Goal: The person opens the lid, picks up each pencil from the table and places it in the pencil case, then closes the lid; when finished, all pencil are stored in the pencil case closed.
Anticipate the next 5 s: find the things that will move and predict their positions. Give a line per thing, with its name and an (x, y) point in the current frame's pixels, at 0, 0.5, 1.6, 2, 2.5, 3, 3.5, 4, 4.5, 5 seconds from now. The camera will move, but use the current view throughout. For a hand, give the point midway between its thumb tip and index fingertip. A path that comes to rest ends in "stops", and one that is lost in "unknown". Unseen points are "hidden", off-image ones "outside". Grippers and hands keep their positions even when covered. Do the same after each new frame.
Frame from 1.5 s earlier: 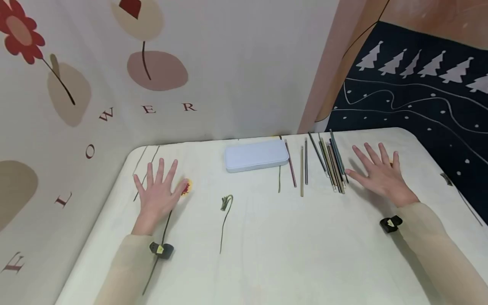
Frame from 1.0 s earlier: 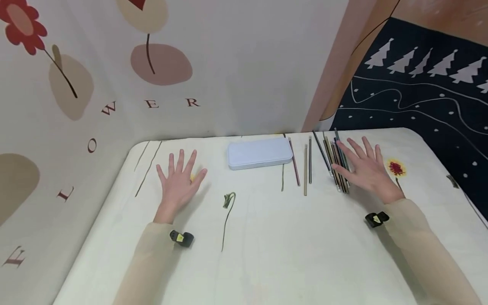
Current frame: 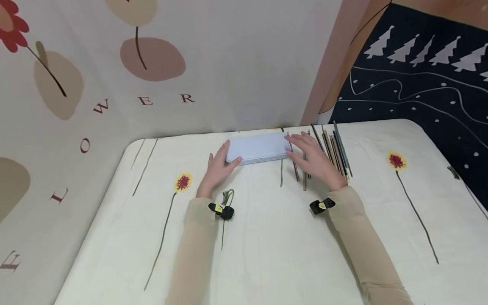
light blue pencil case: (258, 148) (257, 148) (248, 149) (248, 151) (247, 151) (246, 152) (249, 153) (253, 154) (253, 152) (253, 150)
left hand: (226, 149) (226, 151) (222, 148) (222, 150) (222, 151) (220, 152) (221, 153) (220, 155) stops
right hand: (280, 145) (266, 150) (250, 147) (251, 147) (250, 148) (249, 148) (256, 147) (272, 135) (270, 122) (269, 117)

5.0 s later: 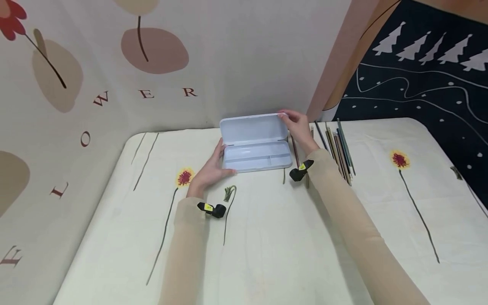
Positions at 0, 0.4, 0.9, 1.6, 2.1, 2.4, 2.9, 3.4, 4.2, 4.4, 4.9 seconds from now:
right hand: (273, 113) (277, 114) (302, 123) (337, 134) (344, 148) (342, 148) (343, 148) (343, 148) (344, 148) (347, 147) (355, 143)

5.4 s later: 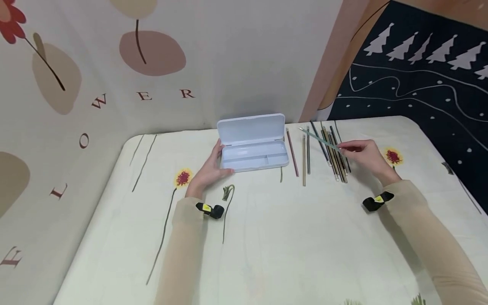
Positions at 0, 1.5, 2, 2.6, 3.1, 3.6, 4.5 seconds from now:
teal pencil: (325, 141) (262, 153) (254, 154) (252, 154) hidden hidden hidden
right hand: (334, 147) (277, 148) (263, 150) (263, 150) (274, 148) (288, 146) (323, 147)

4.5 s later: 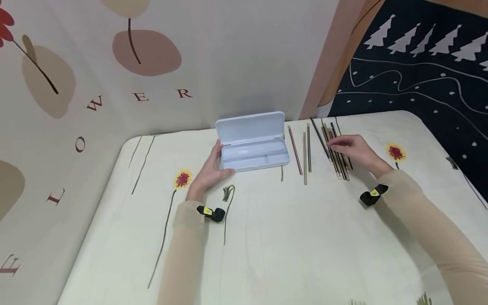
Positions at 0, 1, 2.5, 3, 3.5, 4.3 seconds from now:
dark navy pencil: (340, 147) (339, 145) (335, 137) (327, 136) (314, 142) (286, 146)
right hand: (323, 145) (336, 145) (338, 141) (332, 142) (320, 146) (295, 149)

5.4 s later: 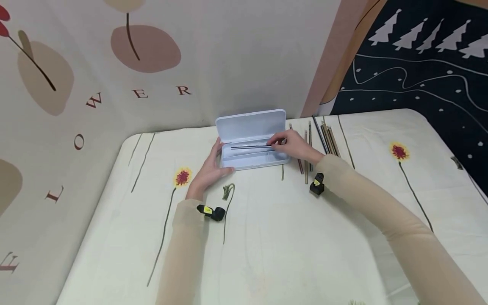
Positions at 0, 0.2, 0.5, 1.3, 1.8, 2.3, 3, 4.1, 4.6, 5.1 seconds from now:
right hand: (264, 146) (259, 146) (255, 148) (262, 147) (285, 148) (308, 141) (327, 140) (330, 146) (333, 142) (331, 139)

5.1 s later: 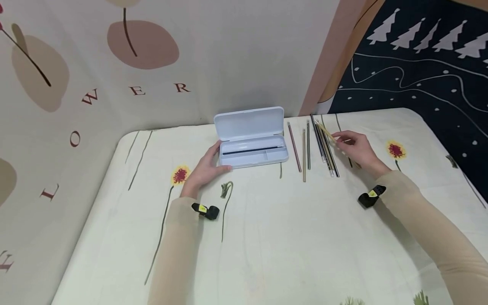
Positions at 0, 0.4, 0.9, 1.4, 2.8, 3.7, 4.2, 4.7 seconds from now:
yellow pencil: (334, 141) (325, 139) (315, 139) (302, 139) (255, 142) (246, 148) (249, 150) (253, 146)
right hand: (329, 138) (323, 139) (314, 140) (302, 140) (255, 141) (245, 146) (251, 146) (264, 143)

